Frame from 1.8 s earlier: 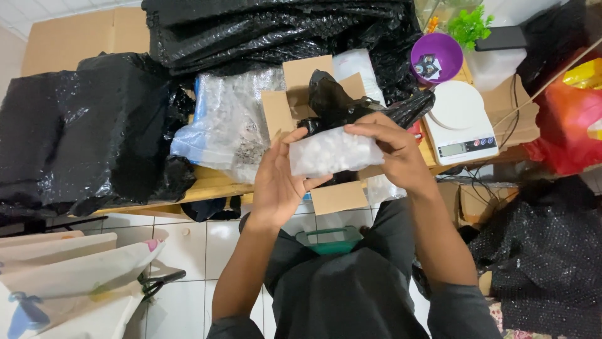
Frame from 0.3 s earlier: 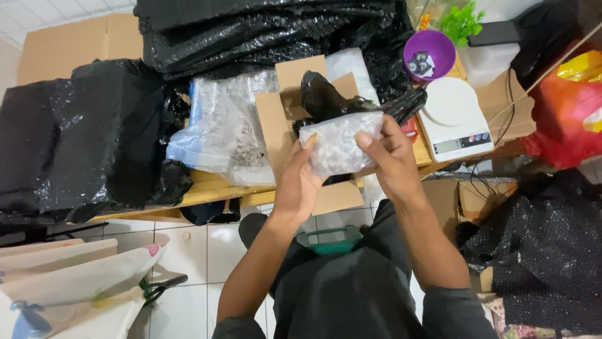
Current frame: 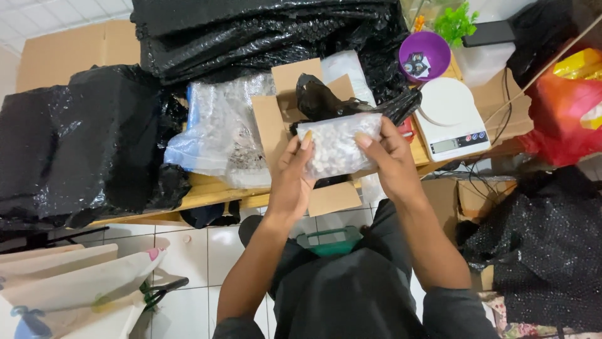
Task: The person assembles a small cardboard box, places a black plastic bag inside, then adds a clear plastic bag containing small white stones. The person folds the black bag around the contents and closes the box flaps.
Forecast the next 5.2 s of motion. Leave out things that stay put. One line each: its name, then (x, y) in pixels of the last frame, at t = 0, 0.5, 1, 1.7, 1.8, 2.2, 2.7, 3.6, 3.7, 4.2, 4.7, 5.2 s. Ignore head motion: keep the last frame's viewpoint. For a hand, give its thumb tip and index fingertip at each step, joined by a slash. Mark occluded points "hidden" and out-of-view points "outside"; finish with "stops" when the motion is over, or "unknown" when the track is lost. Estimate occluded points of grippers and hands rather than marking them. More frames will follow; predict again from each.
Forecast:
clear bag of white stones: (339, 145) (344, 148) (340, 151) (341, 153) (341, 154) (342, 154) (349, 147) (377, 133) (380, 129) (429, 82) (429, 71) (437, 105)
small black plastic bag: (340, 106) (340, 106) (340, 106) (340, 106) (340, 106) (340, 106) (340, 106) (327, 127) (327, 132) (349, 124) (366, 118) (315, 77)
left hand: (304, 145)/(310, 134) (326, 130)/(332, 119) (317, 131)/(323, 129) (334, 165)/(325, 138) (334, 165)/(326, 141) (331, 159)/(324, 148) (339, 153)/(332, 141) (321, 100)/(315, 101) (328, 99)/(327, 88) (332, 77)/(373, 48) (372, 61)/(412, 28) (400, 59)/(451, 25)
right hand: (360, 137)/(360, 118) (362, 133)/(346, 127) (362, 130)/(342, 138) (372, 130)/(342, 148) (374, 127)/(346, 141) (357, 153)/(346, 147) (353, 152)/(347, 138) (390, 132)/(387, 125) (398, 125)/(395, 116) (444, 86)/(443, 74) (443, 70)/(441, 74) (436, 98)/(428, 99)

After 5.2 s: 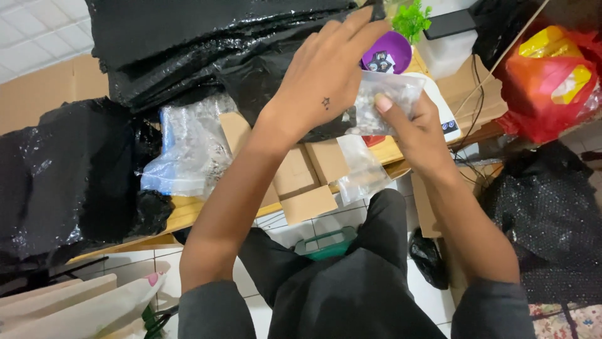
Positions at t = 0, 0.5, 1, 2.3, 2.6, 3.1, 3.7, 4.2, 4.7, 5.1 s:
small black plastic bag: (268, 89) (306, 127) (332, 89) (385, 129) (381, 131) (384, 143) (370, 150) (371, 167) (372, 168) (369, 176)
left hand: (343, 63)/(383, 27) (328, 66)/(364, 26) (383, 121)/(441, 90) (333, 75)/(328, 71) (335, 90)/(331, 94) (359, 149)/(349, 91) (327, 137)/(326, 124) (325, 158)/(327, 137) (330, 181)/(333, 141) (309, 170)/(317, 150)
right hand: (380, 97)/(375, 98) (376, 105)/(373, 108) (363, 102)/(357, 101) (398, 134)/(394, 136) (399, 137)/(395, 140) (392, 139)/(390, 142) (392, 137)/(390, 141) (388, 137)/(387, 143) (383, 138)/(383, 145) (381, 139)/(382, 146)

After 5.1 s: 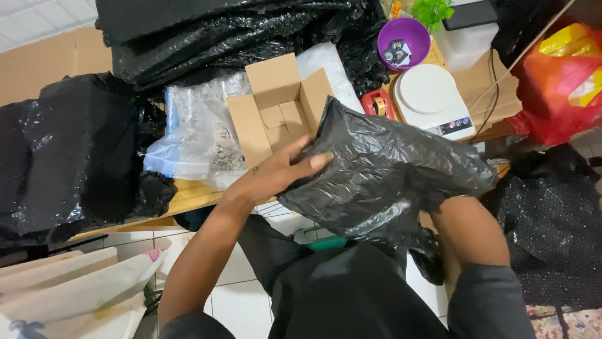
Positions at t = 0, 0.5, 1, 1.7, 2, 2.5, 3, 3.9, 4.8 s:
small black plastic bag: (381, 172) (375, 171) (368, 163) (370, 175) (365, 176) (347, 174) (323, 155) (307, 156) (309, 150)
left hand: (327, 163)/(333, 142) (314, 167)/(324, 154) (303, 161)/(311, 143) (287, 169)/(312, 162) (303, 180)/(314, 165) (298, 180)/(304, 158) (284, 179)/(287, 154) (276, 159)/(299, 139) (277, 157)/(305, 134)
right hand: (394, 134)/(394, 141) (391, 138)/(392, 146) (389, 145)/(391, 154) (394, 148)/(397, 158) (397, 149)/(400, 159) (381, 108)/(386, 123) (394, 113)/(399, 129) (321, 170)/(309, 121) (323, 201)/(314, 145)

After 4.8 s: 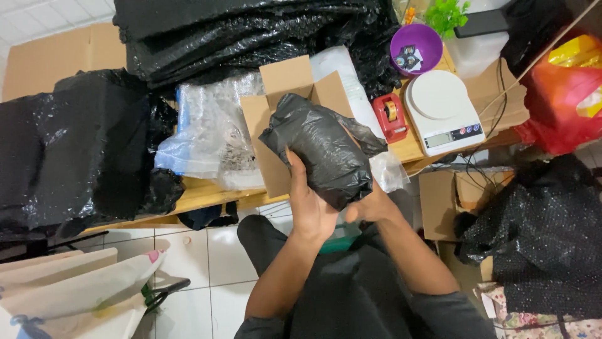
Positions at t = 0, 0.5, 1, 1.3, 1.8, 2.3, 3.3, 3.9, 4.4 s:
small black plastic bag: (322, 151) (310, 137) (324, 129) (333, 135) (323, 146) (324, 150) (320, 147) (318, 150) (317, 145)
left hand: (290, 157)/(317, 134) (315, 146)/(315, 125) (326, 132)/(315, 114) (317, 136)/(267, 105) (295, 133)/(296, 109) (295, 148)/(301, 125) (286, 156)/(286, 129) (275, 149)/(278, 125) (260, 140)/(288, 129)
right hand: (336, 202)/(327, 145) (316, 161)/(314, 140) (330, 131)/(332, 126) (343, 124)/(343, 114) (333, 128)/(332, 112) (335, 131)/(333, 116) (335, 154)/(327, 127) (338, 140)/(325, 123) (334, 134)/(326, 123)

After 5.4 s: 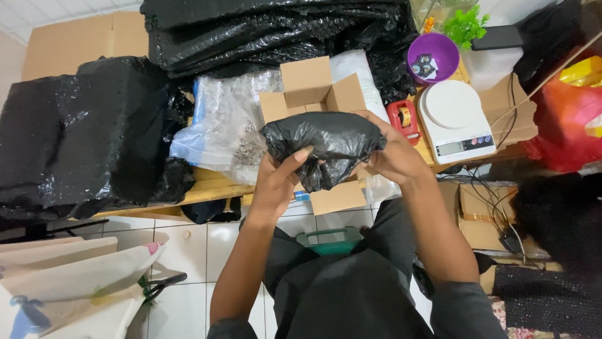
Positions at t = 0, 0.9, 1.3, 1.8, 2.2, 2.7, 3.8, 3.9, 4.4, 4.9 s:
small black plastic bag: (324, 142) (324, 132) (320, 137) (327, 138) (315, 142) (311, 149) (314, 151) (314, 153) (325, 149) (325, 149)
small cardboard box: (313, 113) (313, 113) (313, 113) (313, 113) (313, 113) (313, 113) (313, 113) (313, 113) (320, 134) (322, 136)
left hand: (310, 148)/(308, 123) (303, 153)/(300, 112) (279, 131)/(302, 125) (314, 108)/(319, 98) (327, 113)/(337, 104) (321, 119)/(323, 115) (316, 129)/(319, 115) (317, 125)/(318, 114) (282, 127)/(259, 109) (308, 134)/(288, 108)
right hand: (359, 133)/(345, 118) (354, 142)/(355, 118) (368, 140)/(351, 124) (338, 168)/(332, 148) (325, 174)/(316, 160) (321, 173)/(318, 161) (321, 168)/(320, 164) (321, 165)/(316, 156) (359, 139)/(361, 117) (351, 142)/(356, 107)

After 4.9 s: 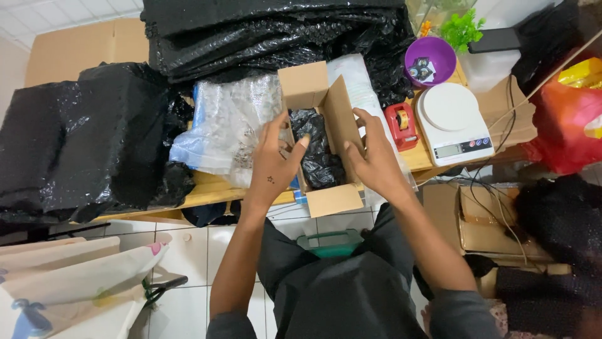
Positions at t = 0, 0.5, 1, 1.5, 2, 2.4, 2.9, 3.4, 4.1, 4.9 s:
left hand: (306, 138)/(286, 112) (317, 145)/(312, 122) (315, 145)/(309, 126) (319, 144)/(304, 113) (318, 138)/(306, 114) (312, 134)/(307, 115) (317, 142)/(313, 135) (321, 163)/(316, 151) (315, 166)/(306, 154) (295, 165)/(295, 157)
right hand: (349, 146)/(353, 111) (354, 135)/(353, 108) (317, 93)/(296, 60) (324, 122)/(313, 113) (326, 130)/(332, 99) (317, 144)/(316, 127) (326, 206)/(320, 162) (331, 212)/(326, 181) (331, 191)/(327, 182) (327, 181)/(335, 185)

